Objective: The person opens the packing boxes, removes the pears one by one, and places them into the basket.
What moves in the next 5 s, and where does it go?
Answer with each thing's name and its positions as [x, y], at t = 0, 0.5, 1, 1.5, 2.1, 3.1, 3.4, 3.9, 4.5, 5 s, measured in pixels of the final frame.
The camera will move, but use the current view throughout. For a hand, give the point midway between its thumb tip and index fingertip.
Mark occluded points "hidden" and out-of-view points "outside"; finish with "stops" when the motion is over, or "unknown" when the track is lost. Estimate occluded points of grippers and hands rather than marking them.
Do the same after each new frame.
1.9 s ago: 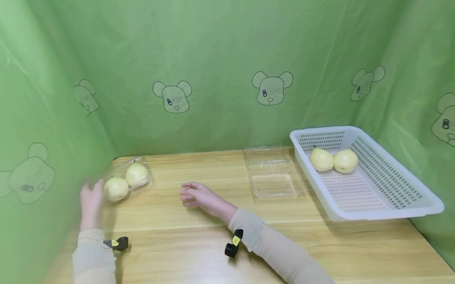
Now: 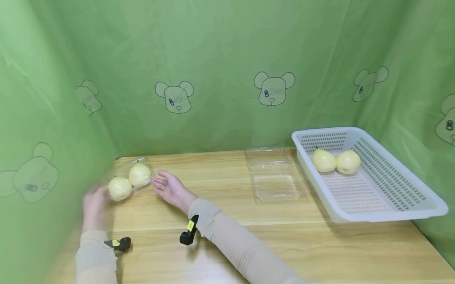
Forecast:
clear plastic clamshell box: [131, 179] [136, 179] [147, 178] [160, 178] [176, 178] [199, 179] [205, 180] [209, 181] stops
pale yellow pear: [140, 175] [146, 176] [158, 175] [171, 176] [186, 176] [209, 178] [215, 180] [220, 181] stops
left hand: [117, 185] [121, 183] [134, 179] [147, 177] [163, 176] [186, 177] [192, 178] [195, 178] [206, 177] [231, 195]
right hand: [170, 170] [178, 174] [188, 175] [198, 178] [213, 180] [236, 184] [242, 186] [247, 188] [246, 176] [243, 169]

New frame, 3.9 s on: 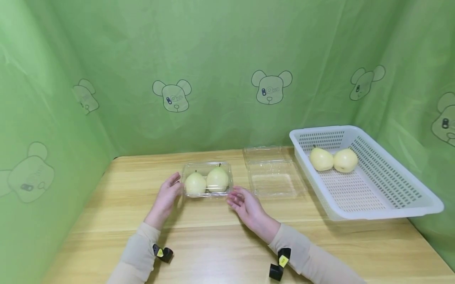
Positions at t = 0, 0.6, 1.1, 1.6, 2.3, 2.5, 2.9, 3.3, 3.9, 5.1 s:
left hand: [193, 177] [204, 176] [229, 194] [228, 197] [228, 194] [230, 193] [231, 194] [231, 196] stops
right hand: [245, 187] [244, 175] [241, 168] [237, 171] [237, 173] [238, 173] [240, 173] [242, 172] [239, 177] [241, 179]

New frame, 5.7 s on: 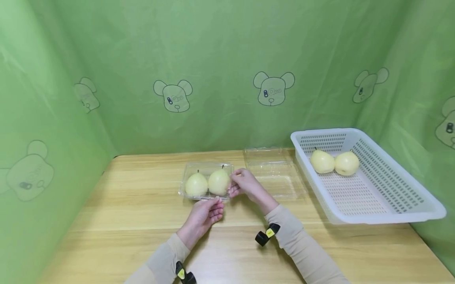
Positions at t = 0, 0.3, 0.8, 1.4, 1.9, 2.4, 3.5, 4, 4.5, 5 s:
left hand: [232, 198] [229, 196] [225, 195] [217, 196] [215, 194] [213, 193] [216, 194] [227, 200] [229, 198] [205, 176]
right hand: [241, 176] [242, 175] [243, 174] [234, 177] [232, 185] [232, 183] [236, 168] [240, 159] [242, 157] [243, 157]

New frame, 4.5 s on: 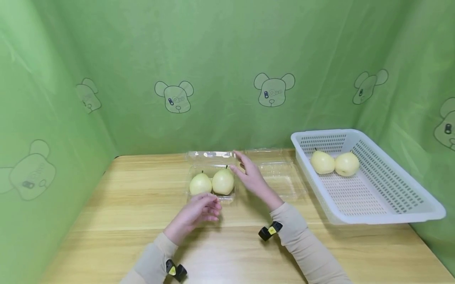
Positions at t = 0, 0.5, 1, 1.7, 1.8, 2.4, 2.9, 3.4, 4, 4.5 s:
left hand: [230, 199] [206, 177] [198, 174] [200, 182] [200, 182] [201, 184] [200, 180] [201, 179] unknown

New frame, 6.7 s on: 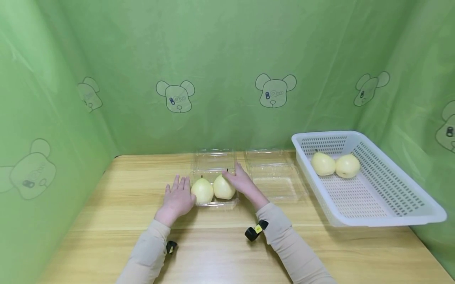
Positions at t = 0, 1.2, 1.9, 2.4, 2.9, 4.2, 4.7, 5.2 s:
pale yellow pear: [224, 187] [224, 187] [224, 186] [223, 185] [223, 185] [224, 179] [226, 174] [230, 168]
right hand: [241, 166] [240, 165] [233, 181] [230, 185] [230, 184] [232, 177] [234, 172] [238, 167]

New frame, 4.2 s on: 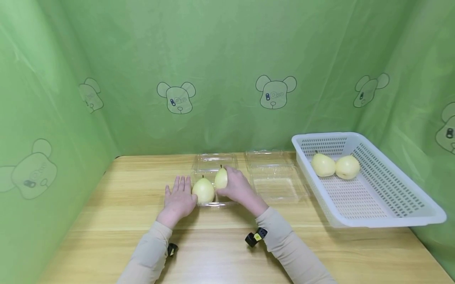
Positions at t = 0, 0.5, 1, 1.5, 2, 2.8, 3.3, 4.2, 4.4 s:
pale yellow pear: [224, 180] [226, 174] [231, 169] [236, 165] [242, 160] [253, 156] [260, 152] [274, 149] [278, 148]
right hand: [232, 178] [234, 173] [239, 168] [244, 164] [251, 160] [262, 154] [269, 151] [283, 146] [286, 145]

